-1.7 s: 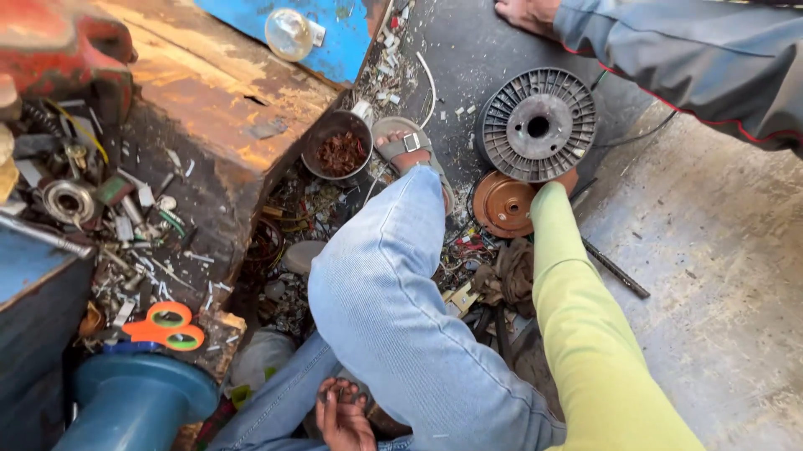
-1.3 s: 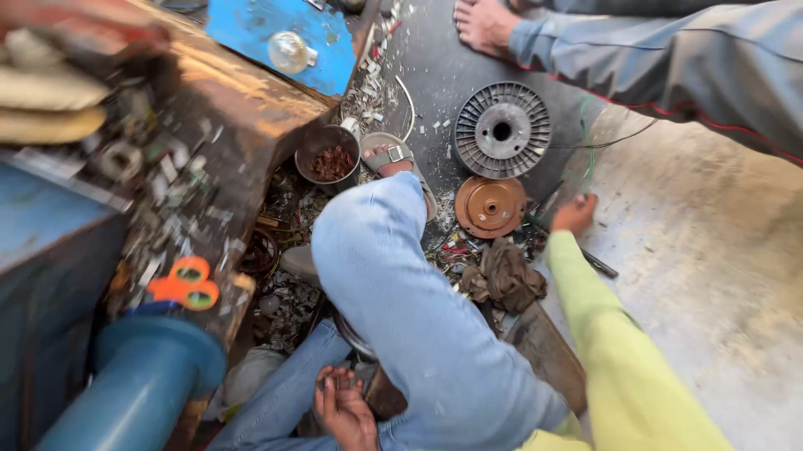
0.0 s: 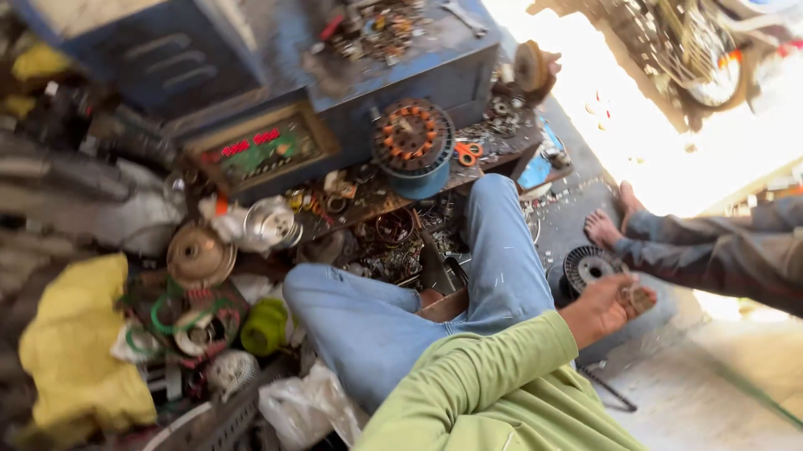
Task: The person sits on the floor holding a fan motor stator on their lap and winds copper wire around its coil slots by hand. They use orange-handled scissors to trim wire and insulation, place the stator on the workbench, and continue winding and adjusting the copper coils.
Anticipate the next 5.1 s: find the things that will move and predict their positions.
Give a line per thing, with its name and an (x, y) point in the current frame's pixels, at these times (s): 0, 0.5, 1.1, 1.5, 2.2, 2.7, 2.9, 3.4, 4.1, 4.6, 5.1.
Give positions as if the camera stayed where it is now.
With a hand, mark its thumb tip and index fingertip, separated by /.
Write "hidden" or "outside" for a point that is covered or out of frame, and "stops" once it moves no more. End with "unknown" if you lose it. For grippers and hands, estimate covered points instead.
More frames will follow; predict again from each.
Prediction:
green and black wire: hidden (546, 241) (570, 266) (638, 180) (687, 292) (497, 282) (513, 214) (508, 209) (493, 197) (588, 145) (575, 165)
left hand: (634, 277)/(637, 279) (578, 238)/(580, 234) (585, 173)/(593, 197) (573, 179)/(574, 185) (496, 255)/(501, 241) (463, 224)/(471, 233) (455, 238)/(459, 253) (460, 235)/(465, 248) (481, 251)/(490, 269) (469, 229)/(476, 243) (397, 316)/(398, 318)

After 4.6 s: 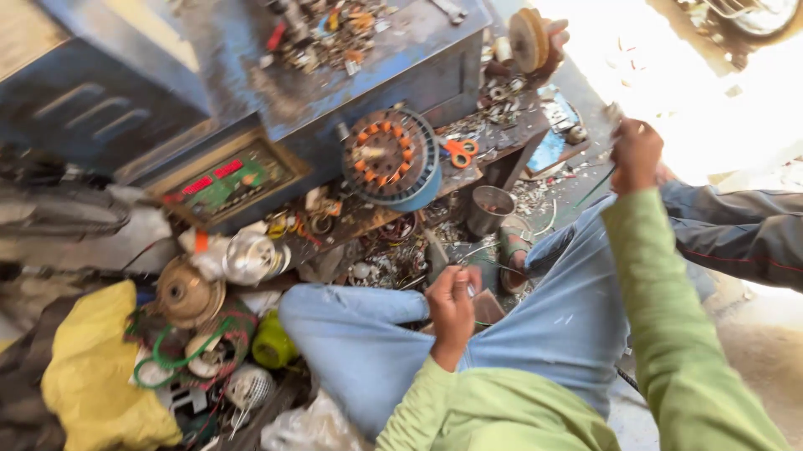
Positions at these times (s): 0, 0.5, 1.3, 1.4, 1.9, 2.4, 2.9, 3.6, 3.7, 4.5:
green and black wire: (593, 189) (586, 164) (566, 156) (580, 138) stops
left hand: (463, 269)/(472, 281) (397, 335)/(398, 336) (390, 331)/(395, 330) (396, 324)/(399, 317) (456, 252)/(454, 244) (420, 209)/(427, 206) (401, 206)/(404, 207) (361, 224)/(362, 219) (367, 229)/(370, 226) (411, 225)/(413, 220)
right hand: (624, 118)/(617, 130) (572, 139)/(573, 137) (571, 131)/(576, 130) (573, 114)/(582, 109) (474, 267)/(475, 248) (456, 204)/(453, 199) (453, 203)/(454, 202) (471, 201)/(472, 198) (471, 203)/(471, 200) (461, 215)/(462, 212)

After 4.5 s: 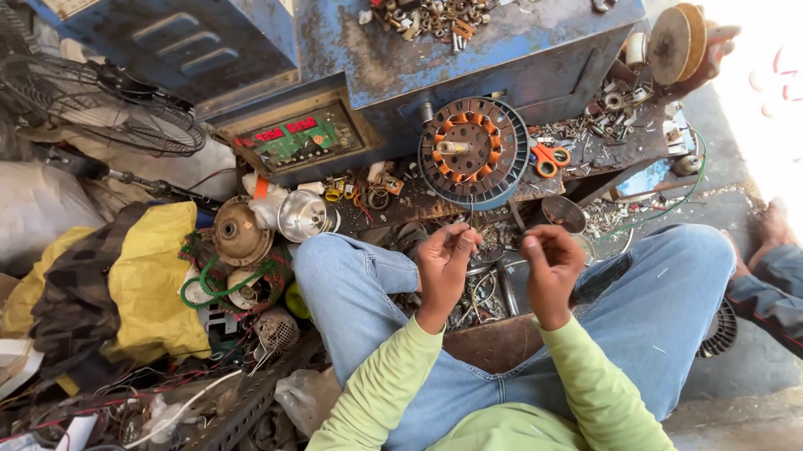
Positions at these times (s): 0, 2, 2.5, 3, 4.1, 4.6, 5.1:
green and black wire: (694, 182) hidden hidden (773, 427) (681, 306) stops
left hand: (470, 235)/(474, 228) (463, 211)/(466, 214) (494, 227)/(497, 230) (741, 340)/(740, 348) (430, 177)/(425, 170) (450, 181)/(441, 169) (437, 177)/(416, 160)

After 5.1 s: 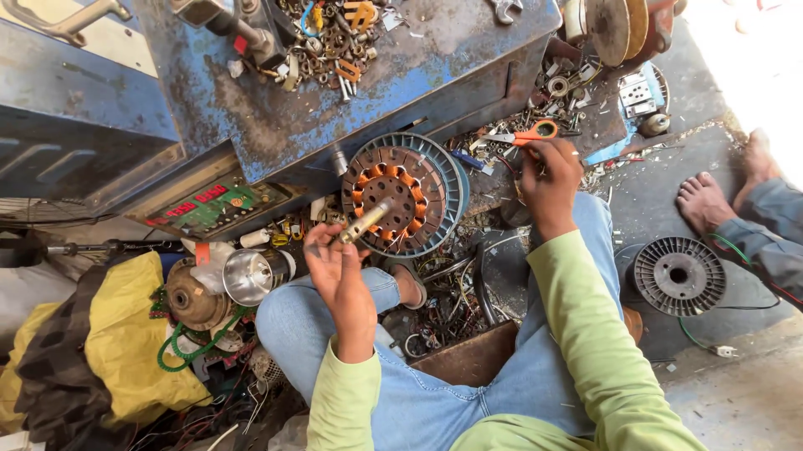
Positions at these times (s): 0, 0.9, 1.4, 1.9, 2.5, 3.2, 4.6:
fan stator with copper coils: (390, 203) (396, 199) (405, 189) (417, 194) (479, 236) (504, 267) (390, 216)
blue plastic spool: (449, 194) (465, 176) (453, 203) (467, 210) (466, 203) (480, 219) (453, 191)
left hand: (349, 245)/(325, 226) (368, 239)/(361, 216) (374, 218)/(384, 206) (390, 217)/(396, 199) (435, 259)/(438, 238) (457, 288)/(457, 266) (359, 229)/(360, 211)
right hand: (528, 152)/(532, 146) (496, 167)/(498, 159) (445, 160)/(433, 134) (447, 181)/(440, 156) (520, 228)/(513, 199) (552, 261)/(548, 231) (462, 156)/(467, 152)

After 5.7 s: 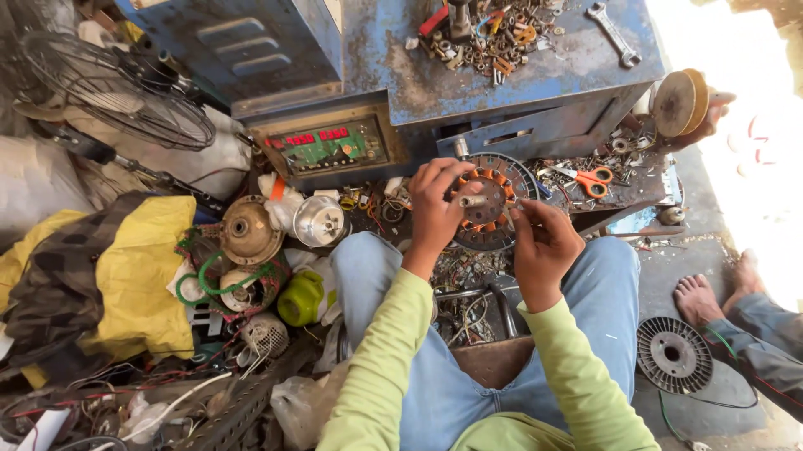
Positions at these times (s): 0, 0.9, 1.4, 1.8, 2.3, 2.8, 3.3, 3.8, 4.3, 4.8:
fan stator with copper coils: (482, 200) (478, 198) (477, 195) (479, 194) (480, 192) (483, 192) (489, 212) (491, 349) (460, 392) (457, 395)
blue plastic spool: (514, 182) (486, 236) (488, 232) (491, 231) (491, 232) (494, 233) (493, 259) (482, 299) (452, 348) (452, 352)
left hand: (481, 184)/(471, 167) (472, 177)/(469, 174) (471, 175)/(467, 171) (471, 175)/(469, 172) (468, 175)/(465, 172) (467, 173)/(454, 175) (463, 192)/(452, 188) (465, 325)/(449, 303) (432, 370)/(418, 351) (450, 385)/(440, 375)
right hand: (518, 210)/(527, 202) (492, 172)/(489, 161) (486, 176)/(487, 167) (487, 170)/(488, 161) (485, 170)/(488, 160) (527, 165)/(533, 163) (540, 175)/(547, 171) (546, 312)/(550, 309) (498, 352)/(500, 348) (500, 364)/(502, 360)

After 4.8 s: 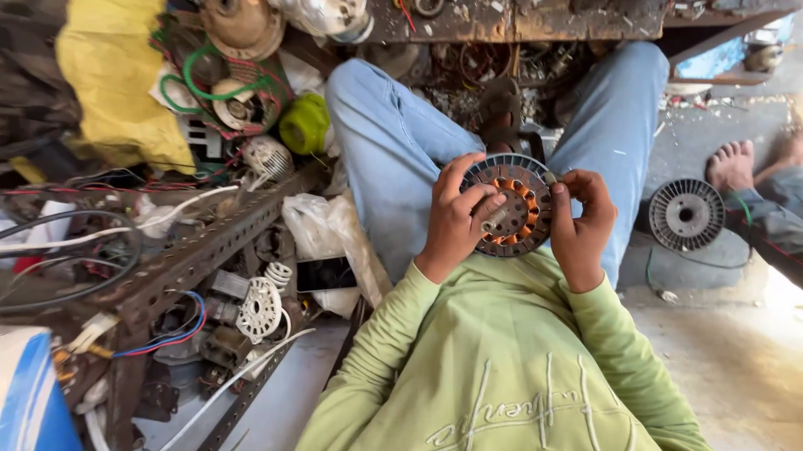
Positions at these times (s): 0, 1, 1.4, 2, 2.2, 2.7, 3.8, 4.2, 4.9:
fan stator with copper coils: (507, 210) (498, 183) stops
blue plastic spool: (509, 165) (484, 138) stops
left hand: (505, 196)/(491, 189) (492, 186)/(493, 183) stops
right hand: (561, 183)/(565, 179) (512, 185)/(512, 174) (511, 181)/(510, 173) (507, 185)/(509, 179) (505, 180)/(507, 172) (505, 185)/(508, 178) (504, 188)/(507, 179) (507, 187)/(514, 181) (506, 193)/(509, 187)

